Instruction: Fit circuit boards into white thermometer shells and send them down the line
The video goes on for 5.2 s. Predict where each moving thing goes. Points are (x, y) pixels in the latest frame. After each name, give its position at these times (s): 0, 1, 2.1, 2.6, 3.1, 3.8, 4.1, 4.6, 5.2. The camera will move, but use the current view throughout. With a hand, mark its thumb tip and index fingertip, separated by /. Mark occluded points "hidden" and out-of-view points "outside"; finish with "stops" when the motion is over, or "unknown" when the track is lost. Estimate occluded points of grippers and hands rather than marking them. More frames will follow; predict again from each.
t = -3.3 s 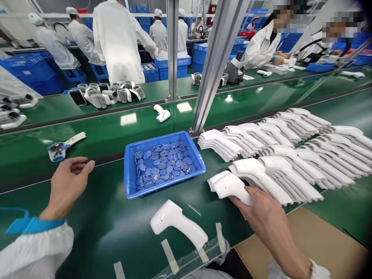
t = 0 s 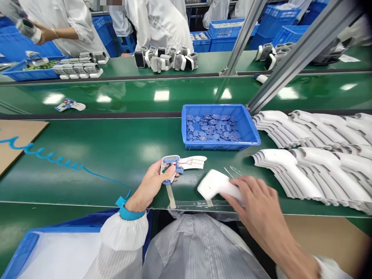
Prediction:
thermometer half with circuit board: (180, 164) (201, 175) hidden hidden (199, 177) (167, 157) (180, 152) (187, 153) (196, 158)
white thermometer shell: (220, 184) (198, 182) hidden hidden (199, 176) (168, 157) (180, 152) (186, 153) (196, 159)
left hand: (177, 164)/(178, 160) (188, 186)/(188, 166) (198, 196)/(198, 201) (198, 185)/(199, 176) (206, 182)/(200, 178) (174, 162)/(167, 161) (188, 156)/(185, 150) (195, 159)/(192, 147) (199, 161)/(196, 157)
right hand: (223, 190)/(229, 182) (200, 193)/(195, 192) (182, 162)/(193, 180) (194, 152)/(201, 175) (198, 148)/(200, 169) (194, 125)/(193, 121) (198, 136)/(192, 133) (200, 145)/(198, 142) (204, 156)/(199, 151)

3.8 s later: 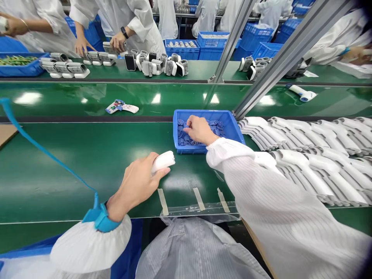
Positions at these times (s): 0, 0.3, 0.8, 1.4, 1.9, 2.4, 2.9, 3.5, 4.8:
thermometer half with circuit board: (162, 163) (175, 157) (183, 159) (192, 164) (193, 193) (174, 184) (140, 149) (200, 101) (200, 101)
white thermometer shell: (162, 163) (175, 157) (183, 159) (192, 164) (194, 195) (175, 186) (140, 149) (200, 101) (200, 101)
thermometer half with circuit board: (122, 107) (122, 107) (122, 107) (122, 107) (122, 107) (122, 107) (122, 107) (176, 100) (195, 175)
small blue battery cap: hidden (189, 145) (193, 147) hidden hidden hidden (165, 143) hidden hidden
left hand: (168, 167)/(160, 166) (183, 162)/(179, 156) (189, 164)/(186, 152) (193, 167)/(190, 162) (183, 165)/(176, 185) (162, 151)/(161, 168) (135, 137)/(127, 148) (140, 128)/(136, 131) (188, 169)/(187, 170)
right hand: (187, 130)/(186, 126) (192, 142)/(186, 138) (194, 151)/(192, 148) (198, 161)/(193, 157) (187, 196)/(183, 191) (170, 187)/(172, 190) (188, 133)/(185, 128) (182, 105)/(187, 104) (268, 178)/(275, 169)

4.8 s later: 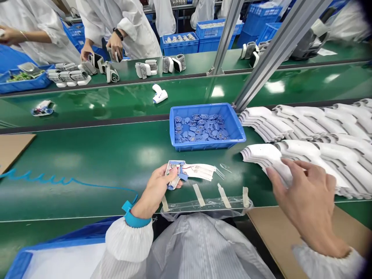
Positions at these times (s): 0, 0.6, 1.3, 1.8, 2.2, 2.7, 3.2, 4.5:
thermometer half with circuit board: (187, 171) (185, 173) (190, 186) (182, 185) (175, 186) (165, 187) (155, 167) (174, 157)
white thermometer shell: (269, 153) (220, 174) (195, 178) (181, 189) (176, 187) (169, 185) (157, 167) (175, 157)
left hand: (181, 166)/(183, 167) (180, 162)/(187, 169) (191, 188)/(185, 166) (193, 196)/(185, 190) (182, 189)/(183, 190) (183, 183)/(179, 178) (155, 173)/(157, 168) (181, 163)/(180, 154)
right hand: (267, 170)/(276, 161) (233, 182)/(233, 169) (194, 194)/(192, 184) (192, 190)/(185, 182) (168, 158)/(178, 179) (167, 154)/(176, 174) (188, 130)/(188, 126) (183, 154)/(181, 150)

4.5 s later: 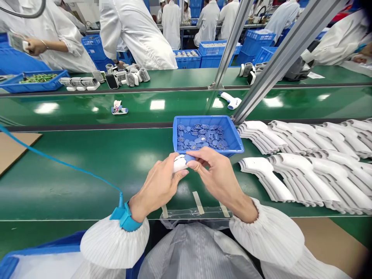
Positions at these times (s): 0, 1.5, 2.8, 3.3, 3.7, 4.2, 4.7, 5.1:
thermometer half with circuit board: (180, 163) (169, 175) hidden (141, 97) stops
white thermometer shell: (180, 163) (169, 175) hidden (141, 97) stops
thermometer half with circuit board: (119, 109) (119, 109) (119, 109) (171, 79) (180, 163) (189, 177) (199, 190) (197, 190)
white thermometer shell: (263, 167) (263, 167) (263, 167) (263, 167) (263, 167) (263, 167) (261, 167) (248, 172)
left hand: (184, 170)/(183, 161) (154, 146)/(162, 162) unknown
right hand: (187, 161)/(185, 157) (169, 182)/(173, 184) (209, 188)/(204, 175) (220, 181)/(217, 170) (199, 164)/(192, 157) (219, 175)/(223, 184) (261, 176)/(269, 176) (251, 186)/(257, 174)

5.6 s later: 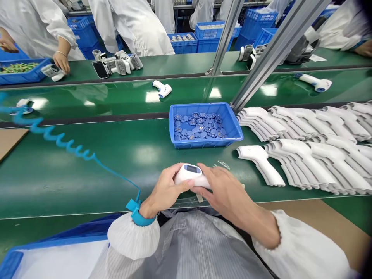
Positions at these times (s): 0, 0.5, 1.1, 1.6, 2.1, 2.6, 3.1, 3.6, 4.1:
thermometer half with circuit board: (192, 172) (186, 191) (193, 184) (180, 167) (173, 154) (183, 153) (188, 176) (186, 182) (173, 185)
white thermometer shell: (191, 178) (188, 189) (196, 183) (181, 168) (173, 155) (183, 154) (188, 176) (185, 180) (173, 185)
left hand: (196, 181)/(194, 170) (199, 191)/(202, 188) (204, 192)/(204, 184) (175, 175)/(176, 167) (179, 157)/(179, 152) (187, 158)/(190, 148) (176, 157)/(171, 174) (176, 154)/(171, 169) (156, 152)/(162, 169)
right hand: (196, 182)/(199, 173) (180, 160)/(192, 177) (196, 159)/(200, 180) (197, 132)/(192, 128) (194, 131)/(189, 129) (189, 150)/(183, 143) (190, 182)/(187, 177) (183, 181)/(181, 175) (172, 186)/(173, 191)

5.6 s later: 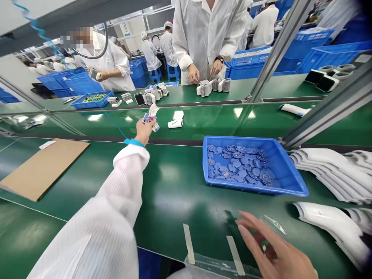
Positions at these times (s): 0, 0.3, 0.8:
thermometer half with circuit board: (152, 117) (216, 230) outside
left hand: (160, 123)/(156, 121) (195, 191)/(191, 182) (229, 237)/(217, 220)
right hand: (242, 231)/(238, 214) (231, 208)/(221, 198) (280, 235)/(278, 240)

